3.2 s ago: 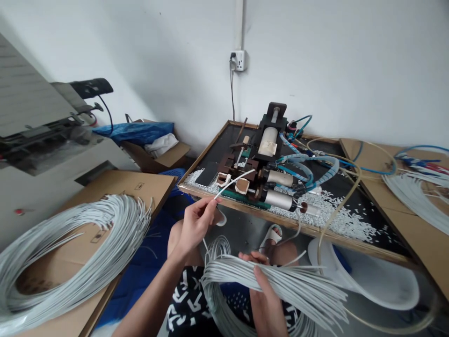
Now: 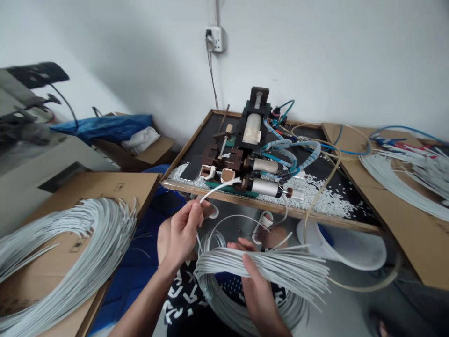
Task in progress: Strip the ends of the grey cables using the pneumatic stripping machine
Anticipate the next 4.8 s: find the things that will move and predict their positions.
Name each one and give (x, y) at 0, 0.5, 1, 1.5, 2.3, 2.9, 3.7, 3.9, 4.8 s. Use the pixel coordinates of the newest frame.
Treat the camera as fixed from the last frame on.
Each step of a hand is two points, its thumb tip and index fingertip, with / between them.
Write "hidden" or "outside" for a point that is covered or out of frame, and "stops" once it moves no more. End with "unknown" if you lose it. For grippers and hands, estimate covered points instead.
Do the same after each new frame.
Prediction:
single grey cable: (199, 203) (206, 204) (206, 201) (206, 199) (203, 200) (231, 211) hidden hidden hidden
single grey cable: hidden hidden hidden hidden hidden hidden (228, 221) (216, 211) (206, 196)
left hand: (200, 202)/(207, 206) (210, 202)/(213, 207) (211, 196)/(213, 205) (210, 196)/(212, 205) (206, 198)/(211, 203) (235, 231)/(243, 225) (227, 220)/(230, 225) (214, 205)/(219, 204) (211, 196)/(212, 206)

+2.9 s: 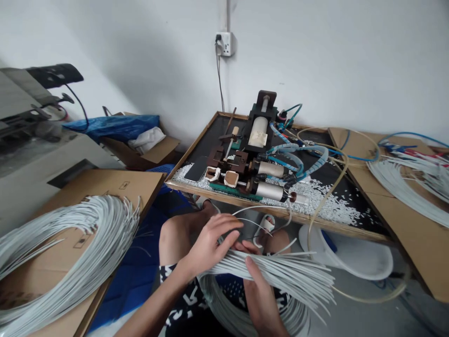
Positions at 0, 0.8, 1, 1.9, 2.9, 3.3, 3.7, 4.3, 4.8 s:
single grey cable: hidden (232, 223) (220, 212) (210, 198) (207, 197) (207, 196) (199, 200) (224, 228) (234, 221)
left hand: (238, 234)/(247, 228) (231, 223)/(233, 228) (219, 207)/(224, 206) (216, 197)/(216, 208) (210, 195)/(213, 205) (210, 196)/(213, 206) (202, 201)/(208, 201) (228, 229)/(231, 218) (232, 220)/(234, 222)

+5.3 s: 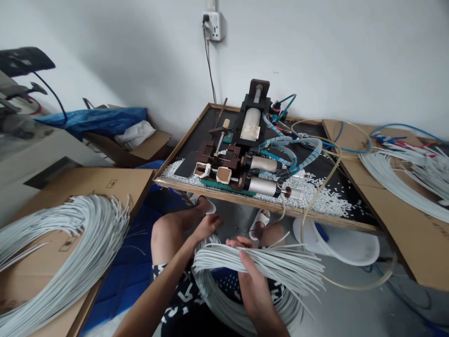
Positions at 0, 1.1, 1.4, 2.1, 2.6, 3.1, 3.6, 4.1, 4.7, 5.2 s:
bundle of grey cables: (235, 259) (235, 260) (232, 261) (233, 260) (233, 259) (234, 260) (232, 260) (255, 264) (255, 262) (234, 260)
single grey cable: hidden (216, 217) (181, 194) (202, 189) (203, 188) (201, 190) (222, 210) hidden hidden hidden
single grey cable: hidden hidden hidden hidden hidden hidden hidden hidden (245, 242) (199, 205)
left hand: (226, 217)/(224, 225) (214, 212)/(219, 219) (182, 191)/(192, 203) (204, 188)/(208, 194) (205, 187)/(209, 194) (203, 190)/(207, 191) (219, 216)/(224, 208) (240, 255)/(251, 251) (240, 241)/(245, 245) (199, 202)/(209, 208)

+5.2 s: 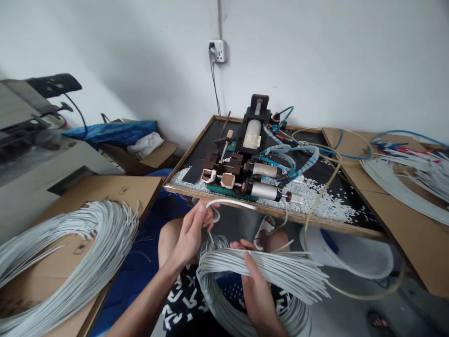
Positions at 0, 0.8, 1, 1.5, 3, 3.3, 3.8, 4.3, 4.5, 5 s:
bundle of grey cables: (239, 261) (236, 262) (237, 262) (237, 263) (236, 258) (237, 262) (237, 262) (248, 266) (249, 266) (235, 265)
single grey cable: (206, 207) (209, 203) (206, 201) (206, 200) (220, 213) (236, 216) (235, 215) hidden hidden hidden
single grey cable: hidden hidden hidden hidden hidden hidden hidden hidden (248, 248) (193, 194)
left hand: (206, 204)/(215, 210) (209, 205)/(211, 209) (208, 203)/(211, 210) (209, 200)/(210, 209) (218, 215)/(224, 215) (232, 219)/(239, 214) (228, 226)/(236, 219) (248, 253)/(254, 258) (247, 248)/(250, 255) (193, 191)/(203, 195)

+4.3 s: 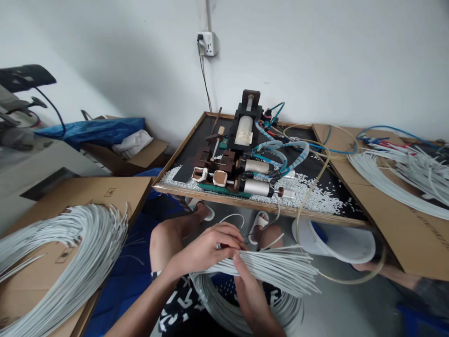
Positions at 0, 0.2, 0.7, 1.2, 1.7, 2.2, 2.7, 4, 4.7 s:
bundle of grey cables: (242, 263) (244, 263) (230, 263) (230, 262) (230, 261) (231, 262) (232, 261) (232, 258) (247, 262)
single grey cable: hidden (242, 245) (183, 194) (195, 197) (197, 196) (198, 195) (195, 197) (230, 228) hidden
left hand: (242, 251)/(248, 255) (241, 245)/(245, 253) (183, 191)/(194, 195) (196, 198)/(199, 208) (201, 196)/(204, 204) (203, 196)/(207, 202) (201, 195)/(203, 211) (230, 219)/(236, 221) (242, 267)/(248, 257)

